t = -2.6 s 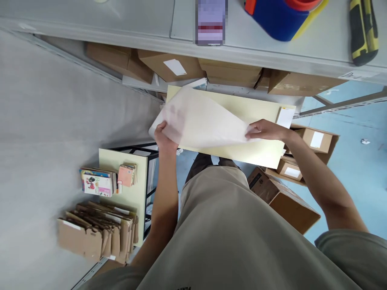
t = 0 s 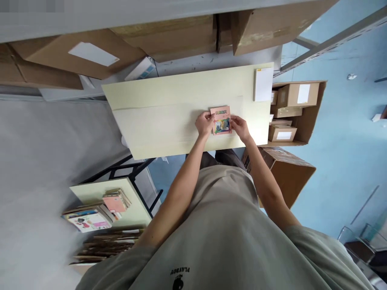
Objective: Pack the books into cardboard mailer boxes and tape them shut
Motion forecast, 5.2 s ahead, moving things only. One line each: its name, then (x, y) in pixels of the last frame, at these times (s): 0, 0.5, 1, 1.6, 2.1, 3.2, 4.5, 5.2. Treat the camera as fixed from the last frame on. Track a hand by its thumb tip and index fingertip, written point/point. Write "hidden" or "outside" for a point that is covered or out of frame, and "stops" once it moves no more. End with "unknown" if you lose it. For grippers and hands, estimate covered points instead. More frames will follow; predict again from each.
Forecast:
translucent white wrapping sheet: (181, 125) (179, 124) (172, 123) (170, 121) stops
small pink book: (221, 120) (219, 118) (216, 117) (217, 117) (219, 116) (204, 119) stops
black and yellow utility knife: outside outside outside outside outside outside outside (281, 52)
left hand: (214, 114)/(213, 115) (216, 110)/(213, 112) (210, 112)/(211, 112) (213, 119)/(209, 113) (225, 129)/(220, 123) (203, 130)/(211, 140) outside (192, 125)/(189, 110)
right hand: (228, 114)/(226, 119) (240, 122)/(238, 124) (218, 124)/(215, 122) (224, 107)/(226, 107) (224, 106)/(226, 104) (203, 103)/(203, 102) outside (270, 77)/(276, 46)

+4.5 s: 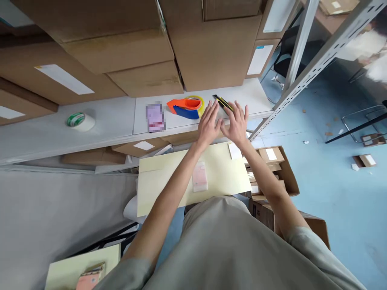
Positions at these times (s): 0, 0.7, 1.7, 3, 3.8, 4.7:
black and yellow utility knife: (224, 105) (226, 136) (197, 172) (193, 174) (194, 182) (196, 193)
left hand: (221, 120)/(220, 104) (192, 179)/(191, 169) (196, 180)/(195, 167) (193, 177)/(193, 167) stops
right hand: (220, 124)/(218, 108) (226, 144)/(226, 134) (197, 178)/(199, 168) (192, 178)/(196, 169) (196, 188)/(197, 177) (199, 201)/(199, 190)

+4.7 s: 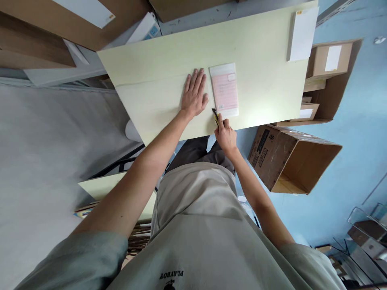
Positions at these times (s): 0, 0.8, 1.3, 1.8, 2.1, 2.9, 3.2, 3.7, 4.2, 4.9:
translucent white wrapping sheet: (180, 100) (180, 100) (180, 100) (180, 100) (221, 90) (244, 93) (254, 86) (183, 62) (126, 56) (90, 96)
small pink book: (225, 92) (225, 92) (225, 92) (225, 92) (225, 87) (249, 91) (258, 86) (176, 50) (110, 60) (63, 97)
black and yellow utility knife: (216, 119) (243, 123) hidden hidden hidden hidden hidden hidden hidden hidden
right hand: (220, 128)/(218, 114) (245, 133)/(242, 117) unknown

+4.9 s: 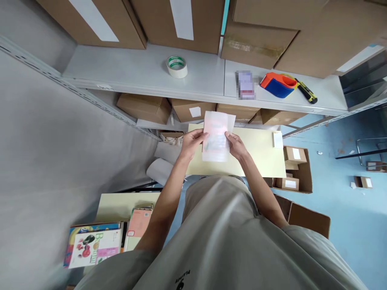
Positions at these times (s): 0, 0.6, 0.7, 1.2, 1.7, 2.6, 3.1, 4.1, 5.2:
translucent white wrapping sheet: (218, 136) (205, 139) (203, 139) (198, 134) stops
small pink book: (217, 135) (205, 139) (203, 139) (199, 134) stops
brown cardboard mailer box: outside outside outside outside outside outside outside outside (213, 168)
left hand: (209, 133)/(207, 131) (208, 150)/(207, 143) (202, 148)/(204, 146) (193, 138)/(195, 138) (186, 144)/(187, 142) (144, 275)/(146, 274) outside outside (187, 188)/(182, 183)
right hand: (226, 133)/(221, 136) (202, 140)/(203, 144) (199, 143)/(199, 146) (194, 140)/(195, 139) (210, 141)/(207, 143) (165, 217)/(160, 224) outside outside (238, 168)/(238, 163)

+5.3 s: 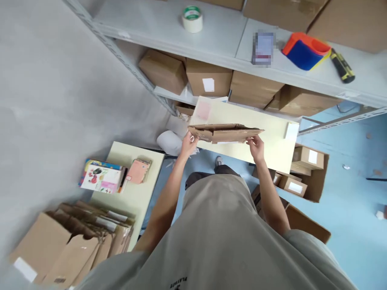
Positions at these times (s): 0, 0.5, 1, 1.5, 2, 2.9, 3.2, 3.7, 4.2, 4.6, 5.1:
brown cardboard mailer box: (224, 134) (235, 128) (237, 125) (236, 128) (234, 129) (233, 128) (228, 126) (229, 118) (226, 112) (223, 113) (221, 115)
left hand: (200, 136)/(196, 132) (220, 129)/(218, 122) unknown
right hand: (248, 137)/(247, 137) (252, 139)/(250, 135) (260, 125)/(255, 133) (258, 118)/(254, 130) (251, 121)/(253, 132) (245, 125)/(251, 127) (247, 122)/(251, 131) (252, 106)/(256, 120) (250, 101)/(262, 115) (245, 101)/(255, 112) (244, 102)/(239, 102)

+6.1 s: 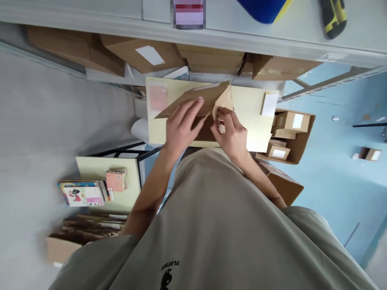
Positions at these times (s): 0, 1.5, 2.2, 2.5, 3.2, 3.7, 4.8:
brown cardboard mailer box: (200, 109) (185, 107) (185, 119) (203, 112) (201, 126) (200, 136) (204, 129)
left hand: (204, 119)/(195, 105) (202, 130)/(215, 108) (210, 130)/(220, 116) (203, 121)/(215, 112) (206, 113)/(214, 110) (211, 116)/(217, 117) (216, 114)/(221, 114)
right hand: (218, 122)/(213, 114) (220, 141)/(213, 130) (223, 136)/(213, 123) (216, 134)/(208, 123) (217, 128)/(209, 115) (210, 123)/(216, 118) (217, 122)/(219, 118)

